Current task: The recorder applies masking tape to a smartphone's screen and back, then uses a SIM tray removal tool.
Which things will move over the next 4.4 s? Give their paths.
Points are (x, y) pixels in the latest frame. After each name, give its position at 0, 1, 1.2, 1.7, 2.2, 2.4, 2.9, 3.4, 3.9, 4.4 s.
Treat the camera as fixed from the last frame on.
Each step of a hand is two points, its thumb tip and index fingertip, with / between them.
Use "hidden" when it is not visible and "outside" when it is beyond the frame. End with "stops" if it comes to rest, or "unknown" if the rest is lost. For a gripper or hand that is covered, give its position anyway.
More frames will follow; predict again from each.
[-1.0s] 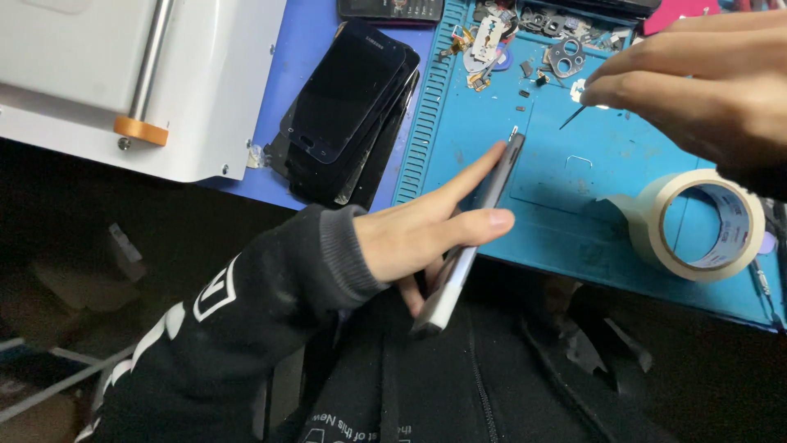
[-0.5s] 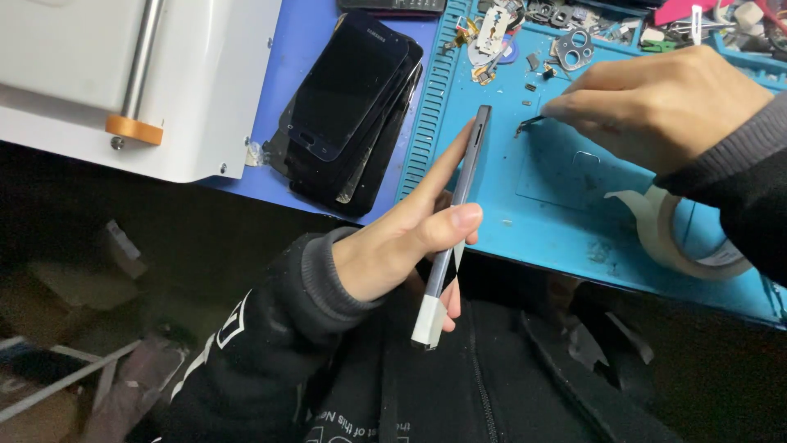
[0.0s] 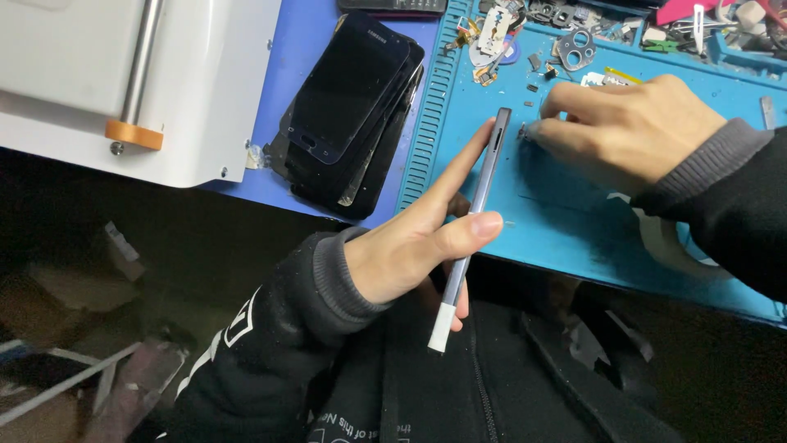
smartphone with masking tape strips: (471, 229) (514, 241) (515, 243) (518, 241) (525, 232) (525, 231) (531, 229) (530, 228) (563, 222) (548, 147)
small black SIM tray: (528, 128) (572, 154) (571, 154) (567, 153) (581, 134) hidden hidden hidden hidden hidden
roll of masking tape: (682, 237) (682, 237) (682, 237) (682, 237) (682, 237) (682, 237) (682, 237) (682, 237) (682, 237) (770, 225)
left hand: (494, 222)/(481, 124) (560, 240)/(534, 137) (559, 244)/(535, 138) (560, 247)/(539, 136) (559, 225)/(536, 137) (568, 223)/(541, 132) (577, 221)/(544, 121) (564, 226)/(547, 126) (594, 249)/(573, 87) (580, 175)/(585, 94)
right hand: (567, 146)/(542, 124) (642, 180)/(591, 147) (640, 183)/(589, 149) (630, 200)/(583, 158) (632, 170)/(601, 111) (616, 170)/(587, 127) (628, 170)/(586, 123) (658, 196)/(580, 134) (682, 220)/(723, 134) (627, 240)/(667, 179)

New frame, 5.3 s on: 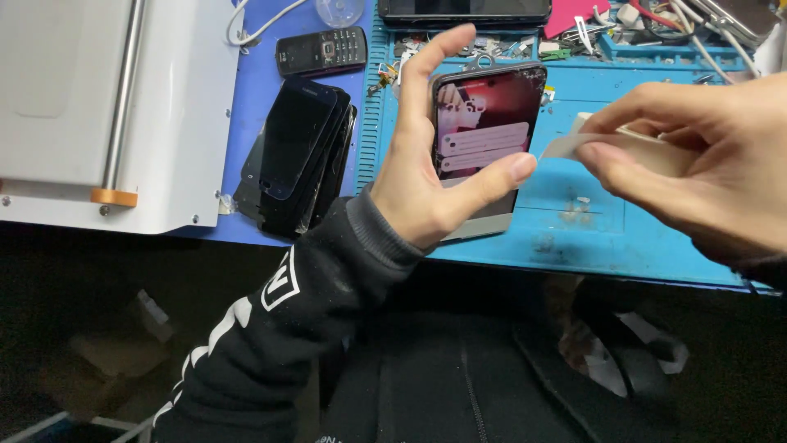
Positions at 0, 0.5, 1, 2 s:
smartphone with masking tape strips: (484, 150) (485, 145) (500, 142) (476, 134)
roll of masking tape: (639, 150) (592, 146) (628, 121) (660, 152)
left hand: (524, 170)/(476, 44) (534, 165)/(501, 133) (529, 157)/(510, 149) (480, 142)/(410, 42)
right hand: (593, 157)/(590, 132) (550, 153)/(554, 129) (550, 176)/(593, 127) (653, 221)/(644, 207)

